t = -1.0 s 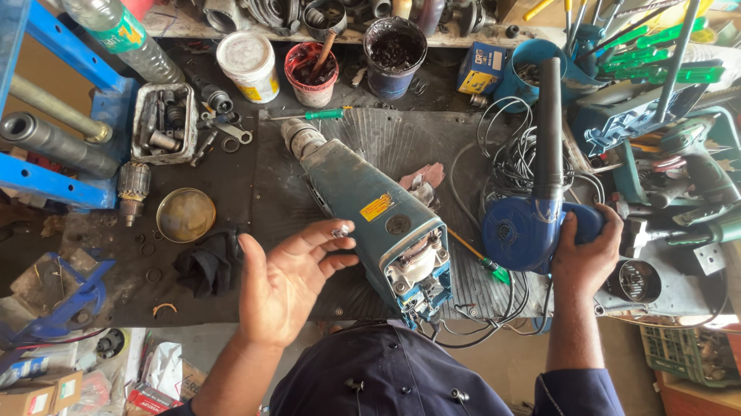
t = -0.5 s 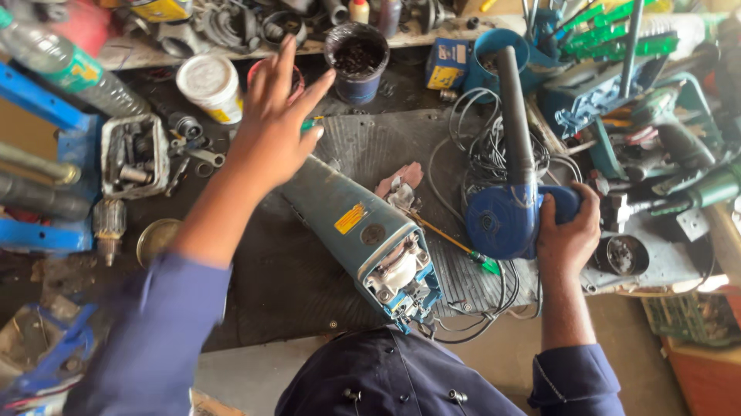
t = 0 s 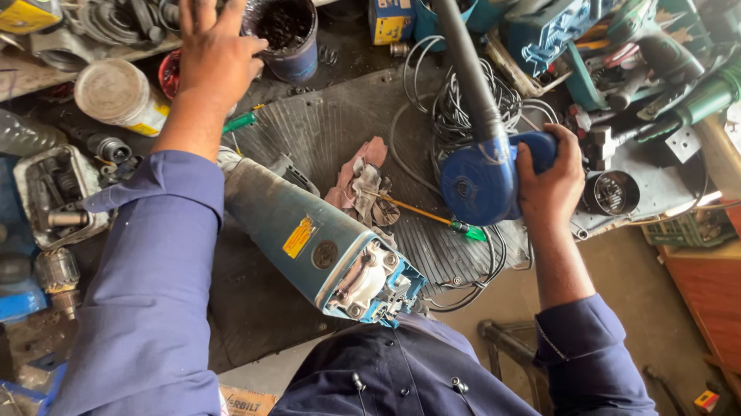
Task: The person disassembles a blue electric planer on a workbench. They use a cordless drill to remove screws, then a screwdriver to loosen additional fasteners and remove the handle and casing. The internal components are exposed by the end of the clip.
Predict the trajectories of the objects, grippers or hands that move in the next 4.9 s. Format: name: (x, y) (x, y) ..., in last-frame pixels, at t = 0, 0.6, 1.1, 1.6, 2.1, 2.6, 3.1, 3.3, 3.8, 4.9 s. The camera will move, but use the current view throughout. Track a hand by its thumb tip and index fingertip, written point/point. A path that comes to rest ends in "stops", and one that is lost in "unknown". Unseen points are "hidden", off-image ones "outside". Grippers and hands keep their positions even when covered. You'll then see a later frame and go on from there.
left hand: (272, 52)/(279, 29) (268, 70)/(277, 27) (275, 82)/(284, 22) (262, 71)/(259, 33) (311, 239)/(306, 205) (375, 309)/(345, 277) (397, 303)/(355, 269) (414, 283)/(366, 251) (412, 284)/(360, 250) (374, 348)/(364, 351)
right hand: (523, 147)/(549, 127) (517, 145)/(544, 125) (517, 145)/(544, 125) (516, 146)/(543, 124) (545, 164)/(565, 142) (515, 176)/(540, 152) (503, 174)/(511, 158) (504, 174)/(509, 158) (504, 174)/(510, 157) (479, 209)/(487, 193)

